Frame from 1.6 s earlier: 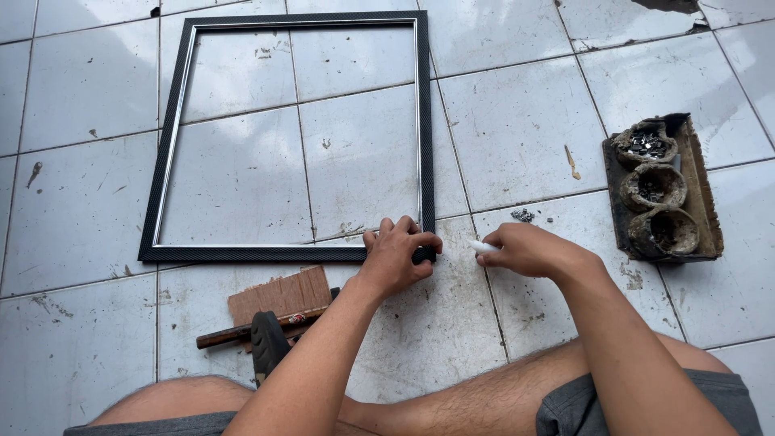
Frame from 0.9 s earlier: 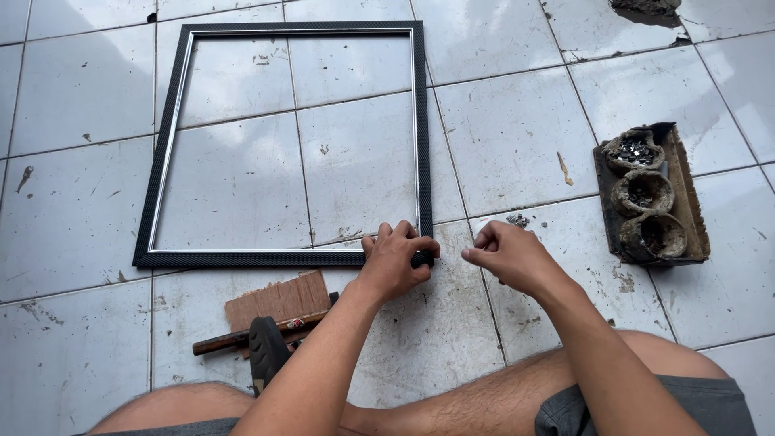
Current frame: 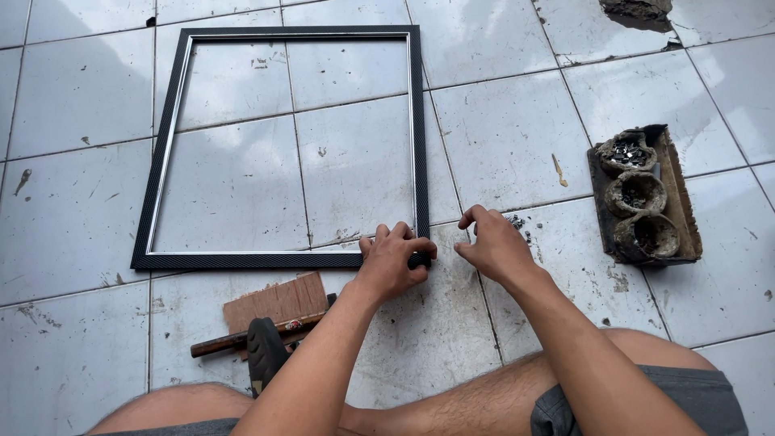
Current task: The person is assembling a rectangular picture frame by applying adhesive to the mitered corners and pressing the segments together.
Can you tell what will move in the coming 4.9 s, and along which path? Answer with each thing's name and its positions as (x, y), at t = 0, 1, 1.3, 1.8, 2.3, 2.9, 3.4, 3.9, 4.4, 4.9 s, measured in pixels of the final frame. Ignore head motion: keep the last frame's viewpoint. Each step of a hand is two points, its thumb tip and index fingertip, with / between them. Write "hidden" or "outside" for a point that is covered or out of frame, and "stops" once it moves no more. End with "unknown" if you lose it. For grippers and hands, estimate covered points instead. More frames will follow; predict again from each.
black picture frame with silver trim: (291, 144) (291, 144) (291, 144) (296, 142) (309, 141) (290, 155) (289, 151) (283, 90) (384, 54) (496, 136)
left hand: (421, 269)/(433, 258) (430, 264)/(431, 262) (435, 259)/(431, 260) (365, 262)/(377, 240) (365, 264)/(384, 241) (381, 266)/(360, 269) (389, 260)/(366, 252) (391, 257)/(370, 246) (378, 230)/(319, 186) (418, 240)/(419, 174)
right hand: (459, 247)/(465, 229) (451, 235)/(468, 239) (453, 230)/(469, 239) (459, 211)/(470, 225) (444, 208)/(441, 210) (434, 219)/(424, 215) (430, 223)/(422, 213) (440, 217)/(432, 190) (441, 230)/(451, 204) (427, 245)/(453, 234)

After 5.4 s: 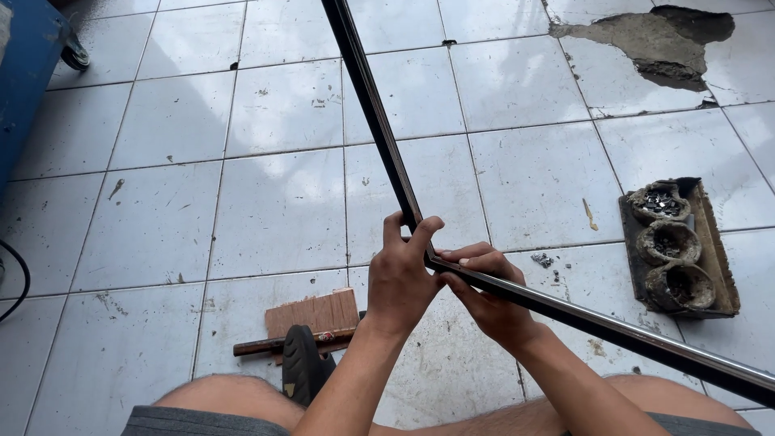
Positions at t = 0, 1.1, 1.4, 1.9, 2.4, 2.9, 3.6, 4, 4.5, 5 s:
black picture frame with silver trim: (496, 188) (451, 221) (465, 222) (470, 224) stops
small white glue bottle: hidden hidden (507, 289) (493, 255) (494, 255) (490, 269) (486, 266) (485, 266) (488, 265) (501, 258)
left hand: (440, 264)/(440, 223) (437, 269)/(432, 249) (440, 272)/(436, 255) (444, 275)/(442, 258) stops
right hand: (443, 275)/(461, 266) (457, 287)/(458, 239) (521, 300)/(493, 280) (496, 262)/(482, 247) (490, 270)/(472, 266) (478, 283)/(471, 275) (475, 282)/(471, 276) (474, 282)/(470, 278) (475, 278)/(471, 276) (496, 264)/(492, 250)

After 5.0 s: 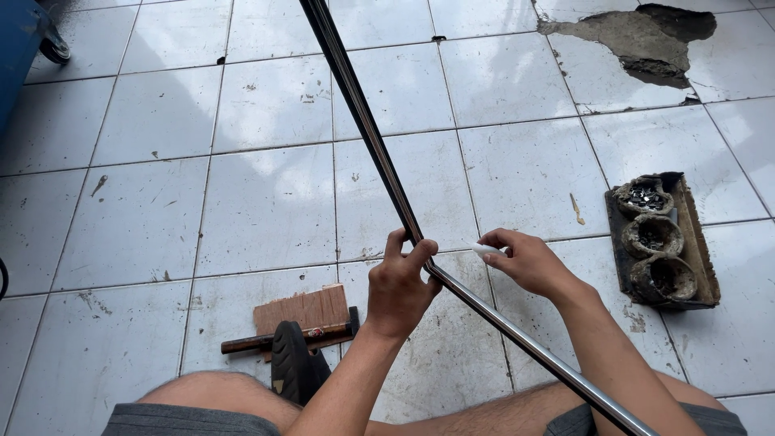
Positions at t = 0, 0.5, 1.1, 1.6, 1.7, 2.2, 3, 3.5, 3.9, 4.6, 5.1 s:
black picture frame with silver trim: (463, 218) (484, 219) (482, 219) (468, 219) (467, 219) (474, 219) (474, 219) (464, 222) (452, 218) (439, 157) (452, 71)
small white glue bottle: (489, 252) (496, 261) (484, 234) (476, 255) (474, 255) (470, 260) (474, 259) (485, 240) (497, 251) hidden hidden
left hand: (433, 273)/(432, 253) (431, 275)/(432, 255) (429, 273)/(430, 255) (429, 271)/(430, 254) (429, 271)/(431, 255) (430, 273)/(433, 256) (431, 273)/(433, 256) (432, 270)/(429, 253) (428, 266)/(420, 247) (411, 250)/(388, 201) (393, 211)/(389, 198)
right hand: (484, 257)/(480, 243) (492, 272)/(496, 260) (476, 247)/(501, 246) (464, 273)/(461, 254) (463, 272)/(456, 252) (459, 275)/(451, 257) (459, 272)/(453, 256) (482, 248)/(479, 232) (512, 254)/(507, 218) (455, 252)/(451, 245) (493, 228)/(499, 214)

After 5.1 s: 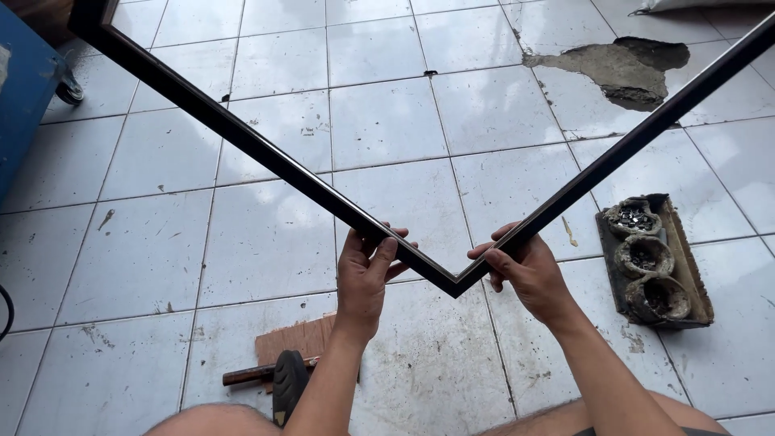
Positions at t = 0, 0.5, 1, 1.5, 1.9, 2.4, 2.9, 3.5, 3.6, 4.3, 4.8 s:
black picture frame with silver trim: (442, 109) (408, 175) (399, 180) (397, 181) (399, 181) (393, 185) (390, 184) (388, 184) stops
left hand: (391, 239)/(387, 227) (393, 262)/(390, 262) (396, 266)/(389, 266) (401, 267)/(391, 265) (399, 269)/(390, 269) (389, 270)/(380, 271) (382, 270)/(379, 273) (382, 270)/(371, 270) (381, 270)/(371, 271) (379, 271)/(369, 271) (366, 268)/(358, 269)
right hand: (488, 252)/(493, 239) (481, 249)/(483, 258) (477, 251)/(469, 256) (486, 242)/(473, 247) (488, 239)/(475, 247) (473, 258)/(460, 266) (460, 280)/(451, 283) (460, 278)/(453, 286) (460, 278)/(452, 286) (475, 276)/(465, 277) (449, 306)/(445, 314)

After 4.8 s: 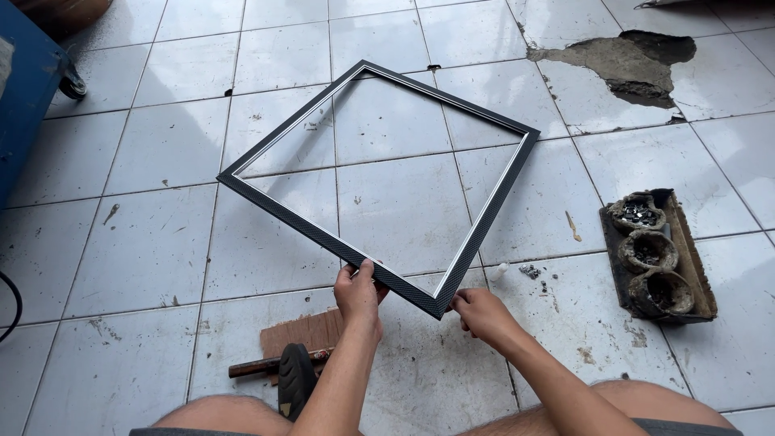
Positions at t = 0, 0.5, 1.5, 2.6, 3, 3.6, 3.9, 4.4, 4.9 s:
black picture frame with silver trim: (387, 177) (395, 175) (462, 89) (288, 88) (295, 115) (305, 150) (308, 155) (310, 159) (311, 161)
small white glue bottle: (503, 270) (503, 270) hidden (500, 254) (485, 265) (474, 281) (474, 278) (475, 278) (485, 267)
left hand: (370, 262)/(362, 263) (362, 269)/(345, 262) (465, 268)/(450, 222) (415, 254)/(390, 217) (386, 255)/(361, 229) (379, 257)/(355, 246) stops
right hand: (452, 299)/(448, 308) (440, 281)/(445, 265) (458, 268)/(465, 242) (492, 261)/(496, 262) (477, 276)/(478, 270) (462, 298)/(462, 290) (463, 293)/(462, 285) (464, 293)/(462, 283) (472, 274)/(474, 269)

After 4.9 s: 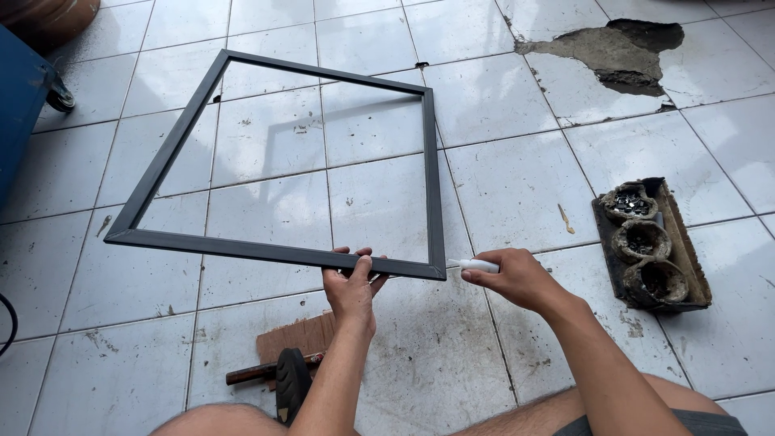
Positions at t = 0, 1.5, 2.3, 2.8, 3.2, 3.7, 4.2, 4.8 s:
black picture frame with silver trim: (299, 166) (306, 168) (315, 157) (332, 167) (306, 109) (502, 107) (465, 109) (389, 170)
small white glue bottle: (478, 265) (524, 245) stops
left hand: (369, 260)/(346, 251) (380, 251)/(355, 248) (381, 250)/(359, 243) (380, 252)/(359, 245) (406, 248)/(387, 226) (399, 244)/(381, 233) (365, 244)/(382, 248) (380, 264)/(367, 263)
right hand: (465, 273)/(468, 267) (453, 243)/(456, 249) (528, 235)/(501, 249) (455, 247)/(438, 268) (421, 279)/(428, 252) (457, 254)/(451, 246) (459, 254)/(446, 246) (461, 252)/(451, 251)

